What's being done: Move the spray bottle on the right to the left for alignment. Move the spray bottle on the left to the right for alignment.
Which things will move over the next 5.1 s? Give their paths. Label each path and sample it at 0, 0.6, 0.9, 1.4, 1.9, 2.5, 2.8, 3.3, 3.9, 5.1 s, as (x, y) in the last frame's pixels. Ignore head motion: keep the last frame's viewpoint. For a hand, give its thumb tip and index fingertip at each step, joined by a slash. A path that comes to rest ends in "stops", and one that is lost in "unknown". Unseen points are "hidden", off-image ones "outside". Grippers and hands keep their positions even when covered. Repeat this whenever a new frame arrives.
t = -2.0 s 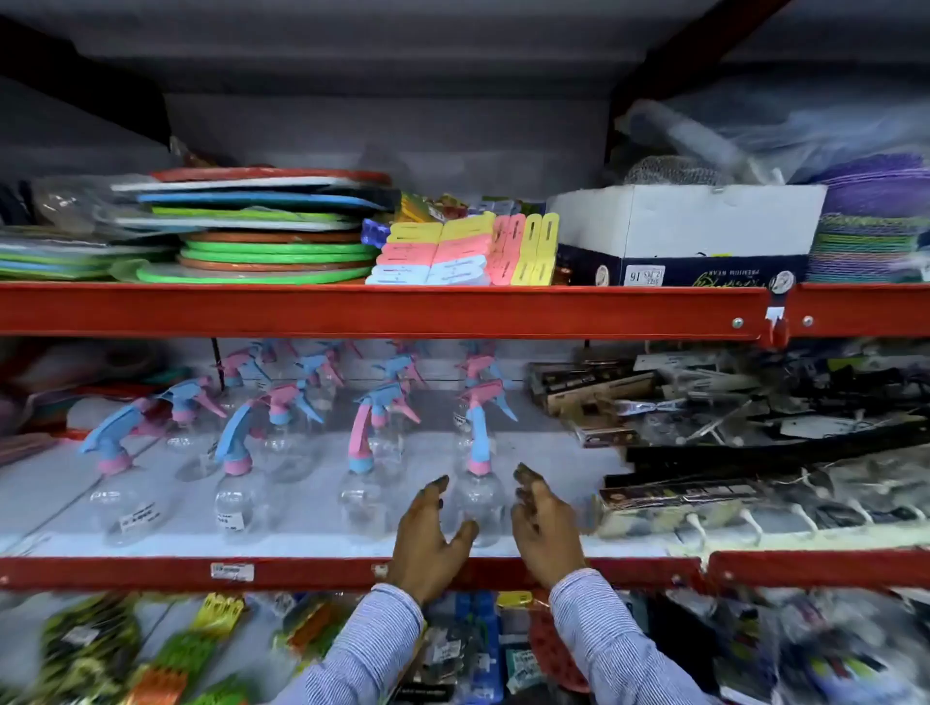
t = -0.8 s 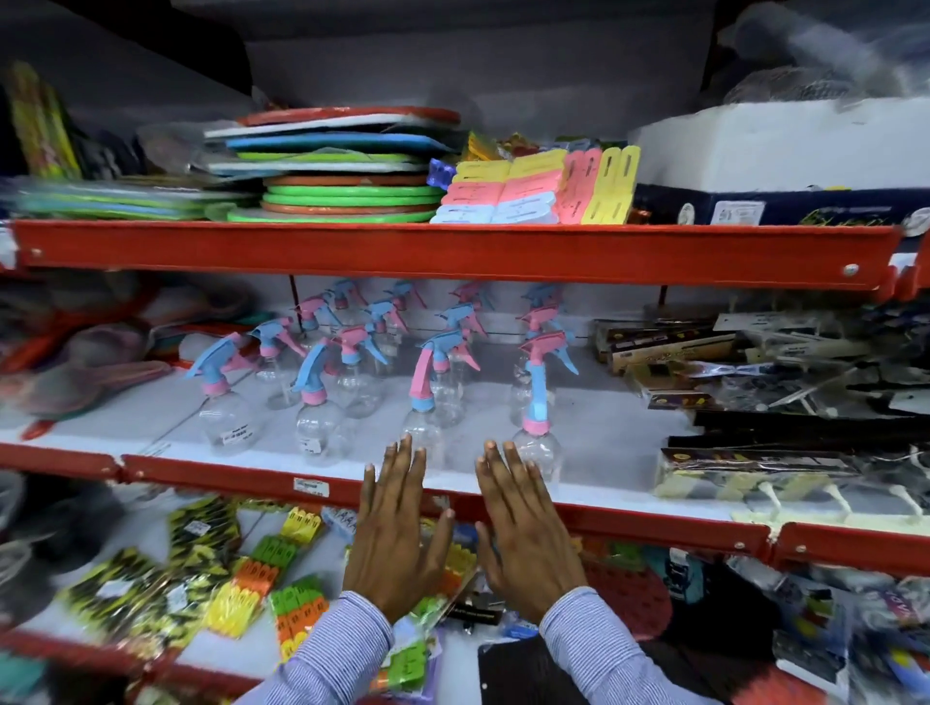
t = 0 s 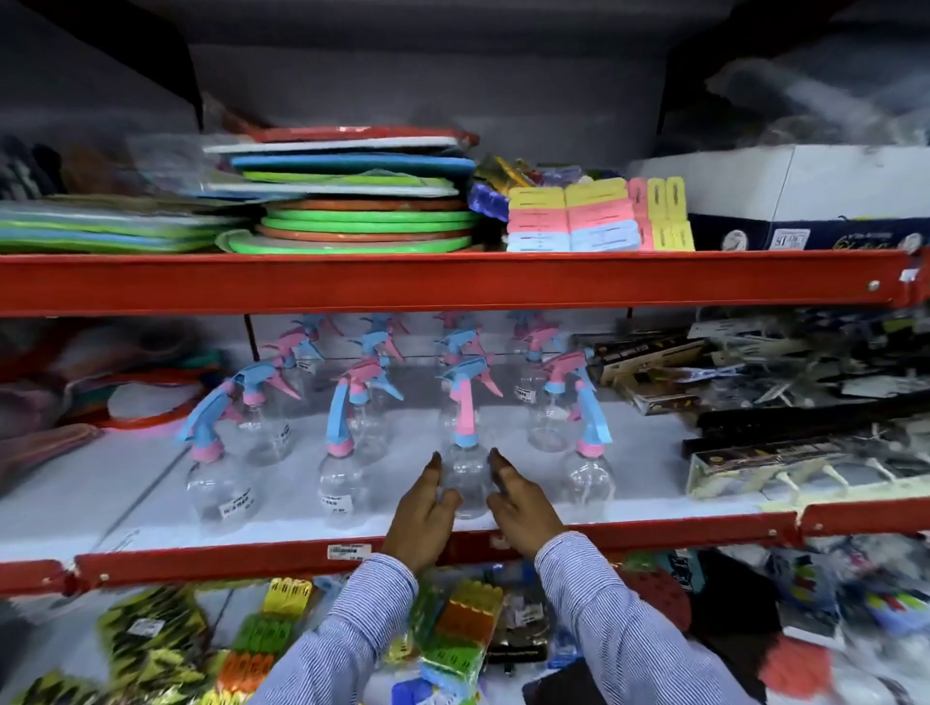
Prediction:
left hand: (452, 490)/(442, 452) (448, 513)/(436, 468) (417, 547)/(399, 490) (319, 539)/(298, 481) (318, 509)/(318, 459) (299, 541)/(290, 480) (222, 590)/(197, 517) (168, 550)/(145, 488) (168, 537)/(177, 481) (166, 525)/(180, 477)
right hand: (493, 497)/(494, 453) (496, 517)/(498, 468) (478, 548)/(495, 481) (368, 527)/(389, 466) (367, 503)/(379, 463) (352, 531)/(375, 465) (296, 567)/(313, 494) (225, 535)/(255, 473) (235, 528)/(251, 479) (227, 535)/(229, 495)

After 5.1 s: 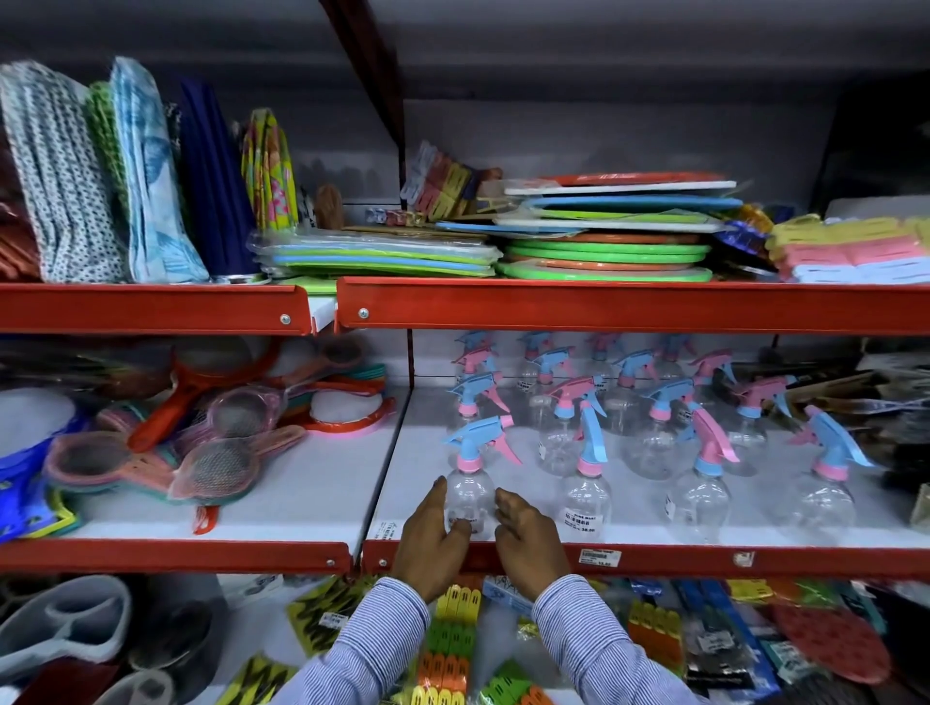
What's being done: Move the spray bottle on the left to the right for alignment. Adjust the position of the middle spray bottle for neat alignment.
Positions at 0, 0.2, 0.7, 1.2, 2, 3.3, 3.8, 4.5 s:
left hand: (462, 516)/(459, 474) (461, 514)/(459, 472) (461, 515)/(453, 472) (539, 544)/(540, 500) (588, 516)/(546, 476) (592, 532)/(572, 486) (702, 532)/(673, 480) (717, 517)/(681, 478)
right hand: (500, 530)/(487, 494) (501, 530)/(493, 491) (505, 530)/(501, 490) (636, 536)/(624, 510) (628, 539)/(611, 497) (647, 542)/(628, 500) (756, 528)/(745, 492) (752, 543)/(731, 505)

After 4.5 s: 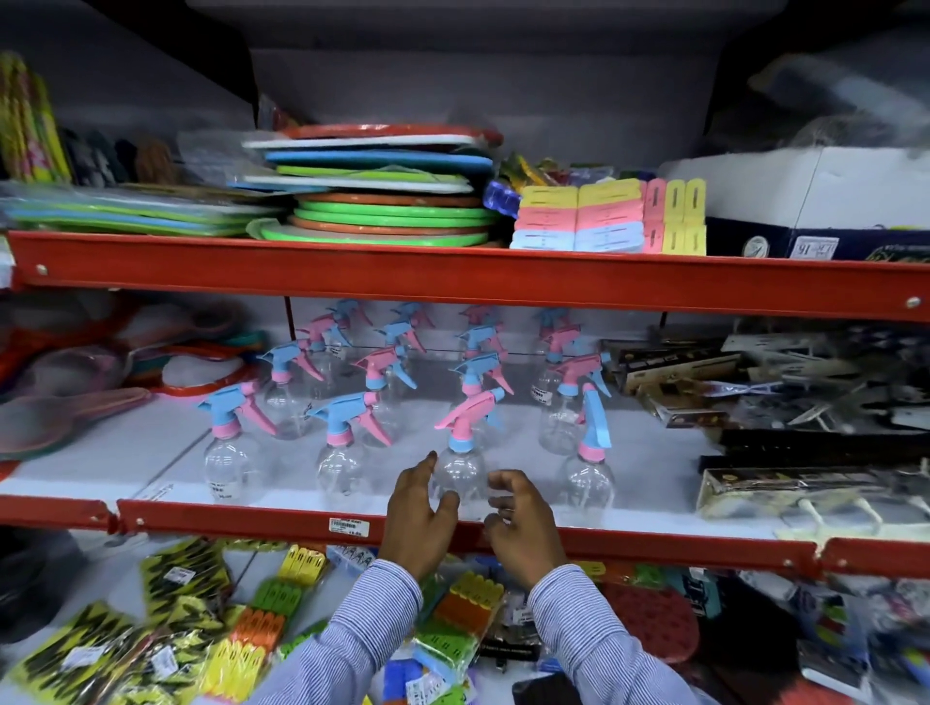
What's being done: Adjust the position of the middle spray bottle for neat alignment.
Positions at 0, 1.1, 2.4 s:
left hand: (450, 491)/(436, 451) (446, 501)/(437, 458) (584, 510)/(566, 480)
right hand: (493, 519)/(487, 480) (489, 513)/(482, 469) (614, 506)/(603, 466)

